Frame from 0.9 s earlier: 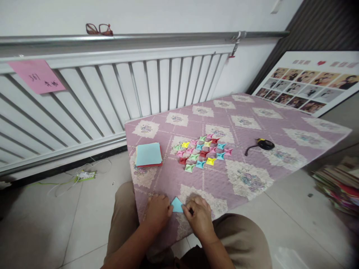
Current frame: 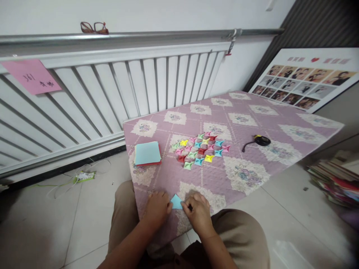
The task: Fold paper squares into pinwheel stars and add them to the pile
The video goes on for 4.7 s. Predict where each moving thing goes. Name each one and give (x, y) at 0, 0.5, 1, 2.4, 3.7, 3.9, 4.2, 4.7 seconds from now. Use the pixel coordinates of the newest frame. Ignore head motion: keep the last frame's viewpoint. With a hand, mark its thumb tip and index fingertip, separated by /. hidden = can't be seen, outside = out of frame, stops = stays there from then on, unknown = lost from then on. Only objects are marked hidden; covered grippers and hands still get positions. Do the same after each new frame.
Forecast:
left hand: (170, 202)/(167, 203) (176, 209)/(177, 207) (176, 208)/(178, 206) (169, 205)/(176, 198) (165, 220)/(168, 207) (165, 218)/(168, 207) (167, 210)/(168, 207) (168, 207)/(169, 205)
right hand: (184, 202)/(187, 207) (184, 202)/(188, 207) (184, 211)/(178, 204) (176, 215)/(172, 206) (181, 211)/(178, 205) (178, 209)/(175, 199) stops

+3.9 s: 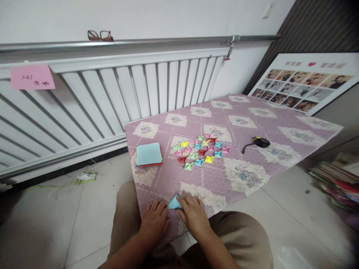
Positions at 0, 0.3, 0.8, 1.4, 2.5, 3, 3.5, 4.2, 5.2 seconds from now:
light blue folded origami paper: (175, 203) (175, 204) (175, 202) (174, 200) (173, 202) (172, 211) (172, 213) (171, 207) (174, 208)
left hand: (167, 218)/(169, 207) (168, 210)/(170, 207) (169, 207)/(170, 206) (169, 201)/(169, 204) (171, 209)/(171, 211) unknown
right hand: (179, 209)/(177, 199) (180, 207)/(176, 201) (180, 208)/(177, 200) (178, 200)/(177, 203) (179, 201)/(177, 206) (176, 212)/(172, 217) (176, 220)/(169, 220) (172, 209)/(172, 215) (177, 200)/(179, 208)

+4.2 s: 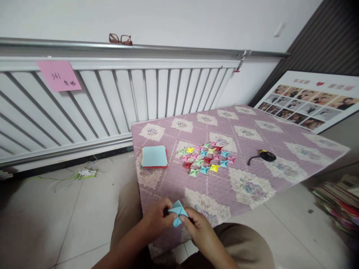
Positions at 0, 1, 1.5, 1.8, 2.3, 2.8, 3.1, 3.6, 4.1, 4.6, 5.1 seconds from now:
left hand: (174, 215)/(170, 214) (181, 219)/(183, 223) (180, 222)/(180, 226) (178, 221)/(180, 226) (170, 221)/(172, 223) (172, 228)/(177, 213) (175, 231)/(179, 216) (176, 233)/(181, 219) (174, 231)/(174, 210) (173, 230)/(176, 211) (175, 229)/(179, 216)
right hand: (179, 215)/(178, 221) (184, 206)/(185, 215) (184, 205)/(184, 207) (185, 203)/(187, 213) (181, 200)/(183, 208) (180, 200)/(179, 207) (181, 204)/(179, 204) (179, 215)/(177, 199) (175, 233)/(172, 209) (174, 237)/(173, 210) (183, 239)/(180, 216)

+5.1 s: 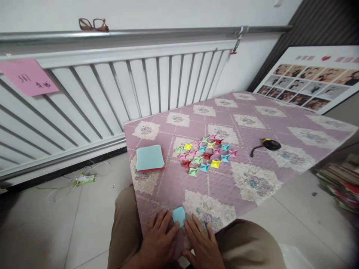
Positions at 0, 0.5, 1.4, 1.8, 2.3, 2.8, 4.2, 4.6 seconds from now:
left hand: (176, 237)/(179, 222) (174, 238)/(180, 222) (173, 214)/(174, 211) (174, 215)/(174, 214) (174, 214)/(175, 216) (174, 216)/(172, 218) (175, 233)/(178, 220) (171, 236)/(176, 220)
right hand: (186, 245)/(181, 222) (184, 218)/(183, 207) (186, 216)/(185, 214) (186, 216)/(185, 217) (186, 218)/(184, 219) (184, 219)/(184, 225) (183, 232)/(179, 222) (178, 245)/(176, 226)

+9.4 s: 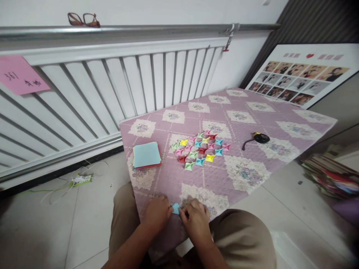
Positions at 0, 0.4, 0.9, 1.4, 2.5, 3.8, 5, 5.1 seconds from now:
left hand: (171, 207)/(168, 208) (170, 207)/(168, 206) (176, 214)/(176, 212) unknown
right hand: (182, 208)/(184, 214) (182, 208)/(185, 214) (183, 209)/(184, 212) (185, 221)/(178, 213) (173, 230)/(173, 210) (181, 214)/(177, 210) (178, 208)/(176, 210) (178, 207)/(176, 210)

